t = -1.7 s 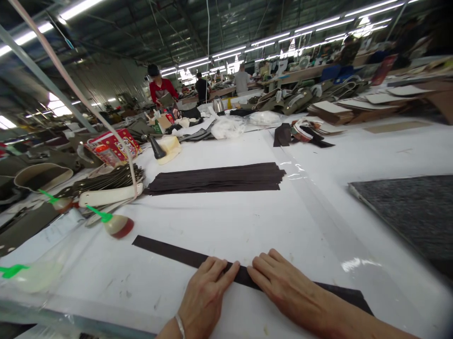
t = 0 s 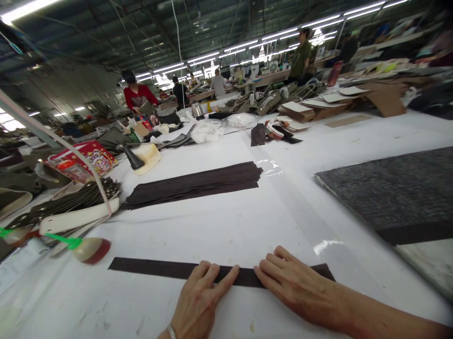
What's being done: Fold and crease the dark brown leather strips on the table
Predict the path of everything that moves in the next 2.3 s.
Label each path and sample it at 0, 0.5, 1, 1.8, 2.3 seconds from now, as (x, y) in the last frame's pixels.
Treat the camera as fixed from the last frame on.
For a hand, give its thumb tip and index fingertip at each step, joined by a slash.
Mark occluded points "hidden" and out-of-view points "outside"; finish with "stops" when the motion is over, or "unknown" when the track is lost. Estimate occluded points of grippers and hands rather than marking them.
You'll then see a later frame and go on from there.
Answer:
dark brown leather strip: (222, 273) (212, 274) (212, 274) (220, 276) (215, 277)
left hand: (216, 286)/(239, 264) (223, 282)/(246, 265) (255, 290)/(274, 270) (260, 288)/(294, 275) (260, 290)/(291, 275)
right hand: (268, 278)/(259, 277) (290, 281)/(277, 281) (303, 283)/(292, 281) (353, 298)/(324, 282) (365, 296)/(322, 273)

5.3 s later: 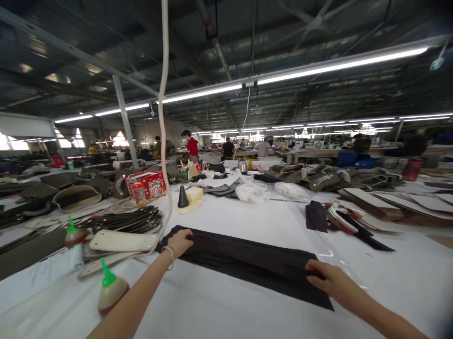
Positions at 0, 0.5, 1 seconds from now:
left hand: (198, 239)/(195, 236) (214, 255)/(220, 241) (271, 300)/(273, 282)

